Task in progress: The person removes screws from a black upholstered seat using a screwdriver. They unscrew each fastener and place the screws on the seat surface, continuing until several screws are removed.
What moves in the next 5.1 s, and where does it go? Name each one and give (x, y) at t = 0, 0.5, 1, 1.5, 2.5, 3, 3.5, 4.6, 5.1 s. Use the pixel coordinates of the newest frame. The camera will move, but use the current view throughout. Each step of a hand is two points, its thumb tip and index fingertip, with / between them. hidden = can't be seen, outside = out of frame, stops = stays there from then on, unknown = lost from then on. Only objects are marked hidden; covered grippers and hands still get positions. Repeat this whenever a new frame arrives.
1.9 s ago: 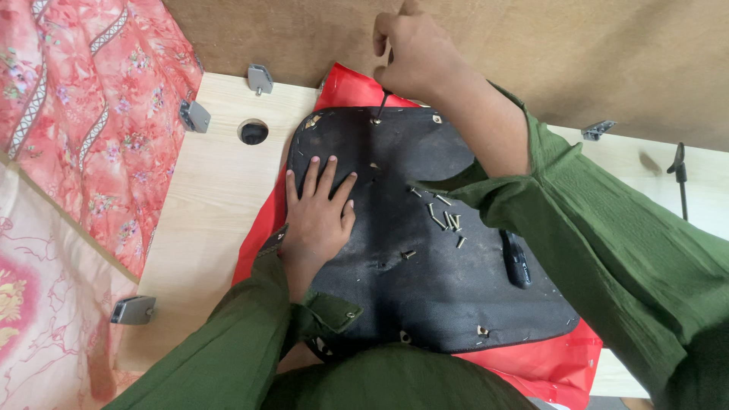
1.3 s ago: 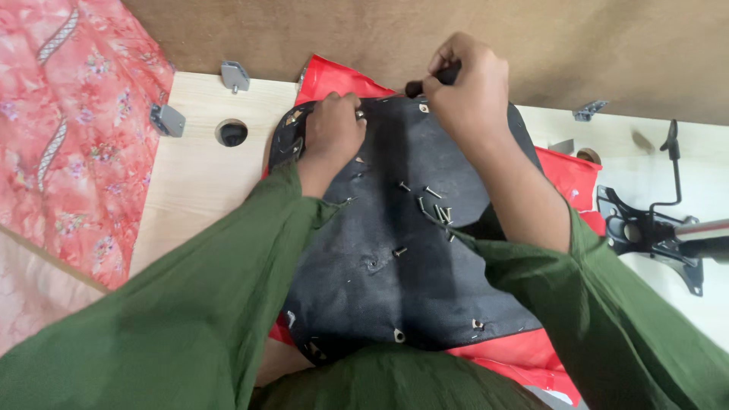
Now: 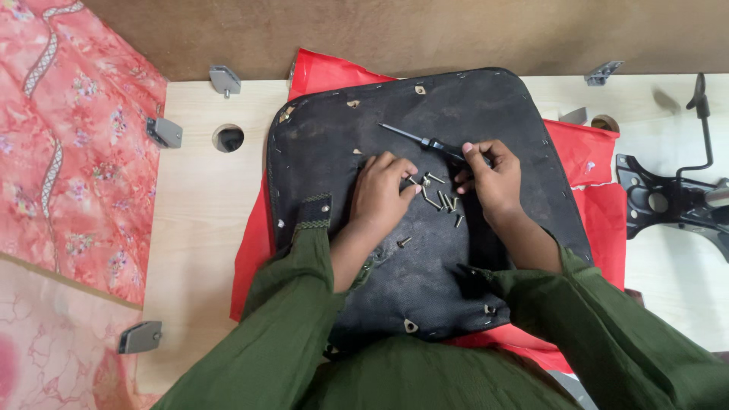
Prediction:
black-handled screwdriver: (433, 143) (430, 115) (293, 61) (285, 66) (285, 62) (278, 60) (285, 46) (286, 61) (277, 59)
left hand: (419, 190)/(412, 173) (322, 186)/(299, 153) (325, 184)/(296, 152) stops
right hand: (467, 147)/(468, 154) (450, 108)/(461, 101) (294, 40)/(293, 22) (279, 36)/(283, 15) (295, 47)/(287, 42) (288, 47)/(270, 44) (294, 11)/(274, 10) (281, 25)/(267, 11) (276, 34)/(272, 23)

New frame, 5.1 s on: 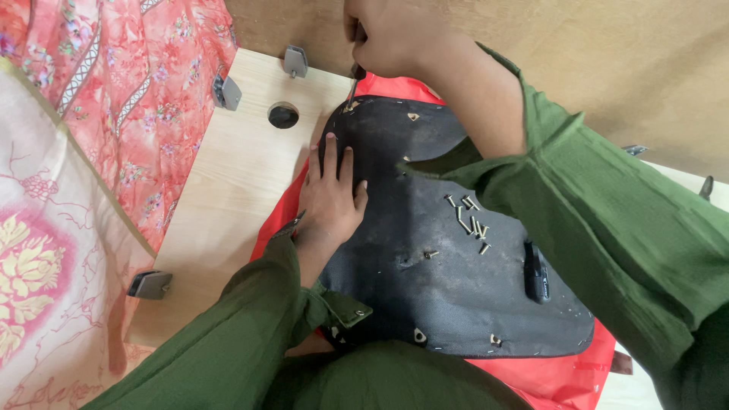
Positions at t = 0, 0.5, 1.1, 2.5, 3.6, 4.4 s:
black-handled screwdriver: (358, 66) (356, 61) (357, 75) (358, 76) (361, 81) (357, 70)

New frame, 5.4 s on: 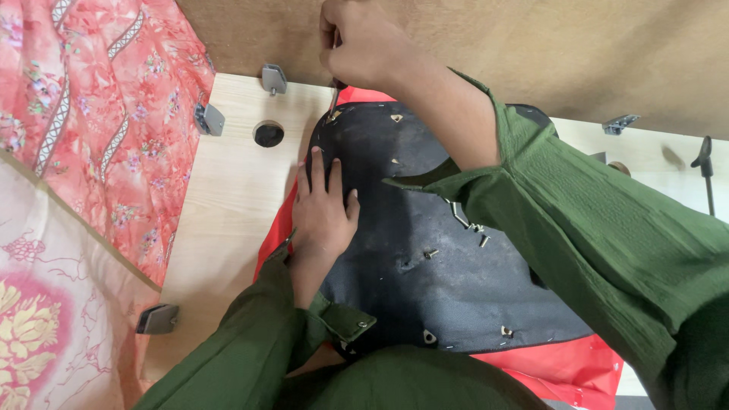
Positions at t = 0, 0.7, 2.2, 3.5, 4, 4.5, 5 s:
black-handled screwdriver: (338, 82) (340, 84) (344, 113) (328, 87) (338, 82) (323, 88) (325, 93)
left hand: (353, 194)/(336, 162) (353, 195)/(336, 162) (544, 243)/(544, 244) (355, 192)/(345, 164) (357, 204)/(346, 168) stops
right hand: (343, 59)/(337, 50) (345, 63)/(335, 60) (344, 73)/(341, 74) (319, 49)/(322, 51) (335, 45)/(333, 41) (312, 38)/(304, 22) (303, 38)/(321, 34)

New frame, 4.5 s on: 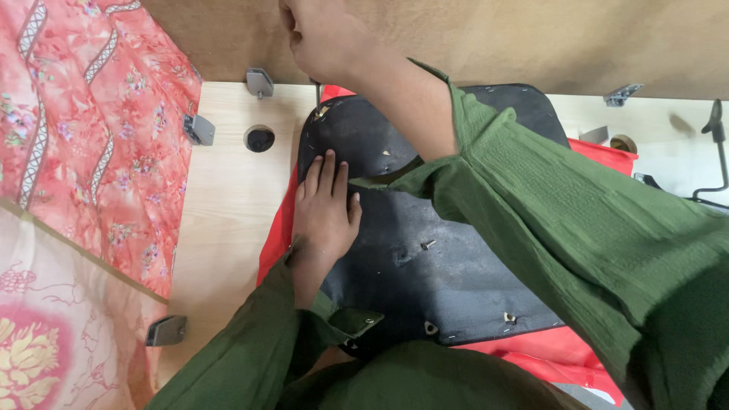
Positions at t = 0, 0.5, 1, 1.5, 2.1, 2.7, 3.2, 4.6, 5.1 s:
black-handled screwdriver: (317, 87) (319, 92) (324, 80) (327, 76) (315, 85) (322, 83) (318, 84) (321, 72) (324, 77)
right hand: (302, 38)/(292, 23) (293, 39)/(311, 33) (322, 44)/(310, 33) (317, 37)/(324, 36) (298, 48)/(296, 35) (312, 42)/(316, 30) (308, 48)/(302, 36) (325, 57)/(320, 45) (329, 61)/(317, 48)

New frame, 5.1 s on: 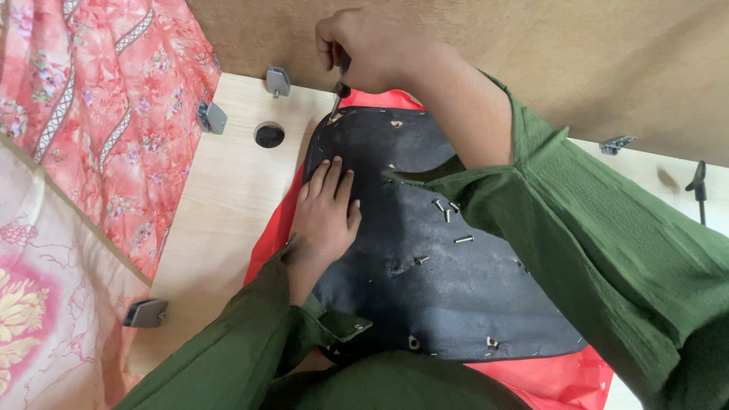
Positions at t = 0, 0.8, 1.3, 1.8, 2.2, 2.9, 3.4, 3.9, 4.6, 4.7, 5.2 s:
black-handled screwdriver: (343, 87) (342, 89) (391, 97) (418, 194) (424, 205) stops
left hand: (355, 203)/(348, 171) (355, 202)/(348, 170) (343, 138)/(337, 112) (352, 113)/(332, 109) (344, 134)/(334, 125) (346, 107)/(318, 116) (335, 130)/(331, 123) (333, 124)/(327, 132) (339, 131)/(326, 129) (340, 127)/(321, 127) (333, 128)/(333, 118)
right hand: (350, 73)/(339, 59) (343, 75)/(338, 68) (407, 84)/(407, 75) (446, 194)/(447, 193) (451, 197)/(449, 199) stops

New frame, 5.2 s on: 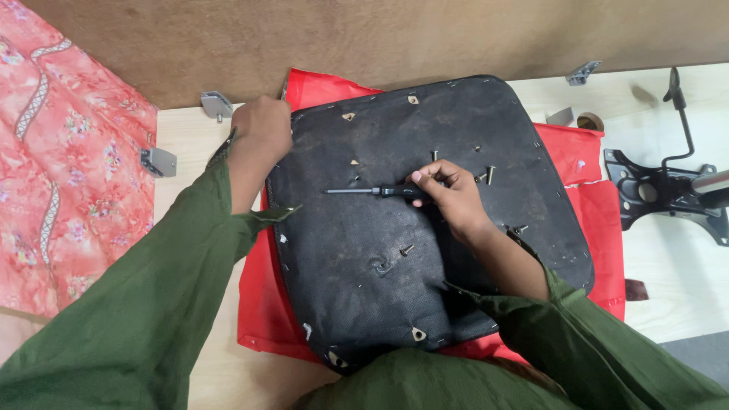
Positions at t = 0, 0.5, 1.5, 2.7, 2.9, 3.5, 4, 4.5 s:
black-handled screwdriver: (391, 191) (390, 192) (393, 193) (423, 188) (441, 185) (492, 188) (465, 202) (461, 198)
silver screw: hidden hidden hidden (377, 193) (384, 200) (420, 223) stops
left hand: (279, 130)/(276, 118) (275, 129)/(275, 126) (289, 127)/(273, 129) (376, 196)/(370, 186) (386, 203)/(378, 192) (396, 253)/(387, 219) (397, 271)/(393, 237) (406, 283)/(397, 243)
right hand: (417, 176)/(414, 180) (416, 177)/(415, 180) (419, 178)/(418, 181) (460, 167)/(460, 173) (488, 174)/(488, 180) (518, 207)/(526, 208) (470, 241)/(471, 228) (485, 226)/(505, 196)

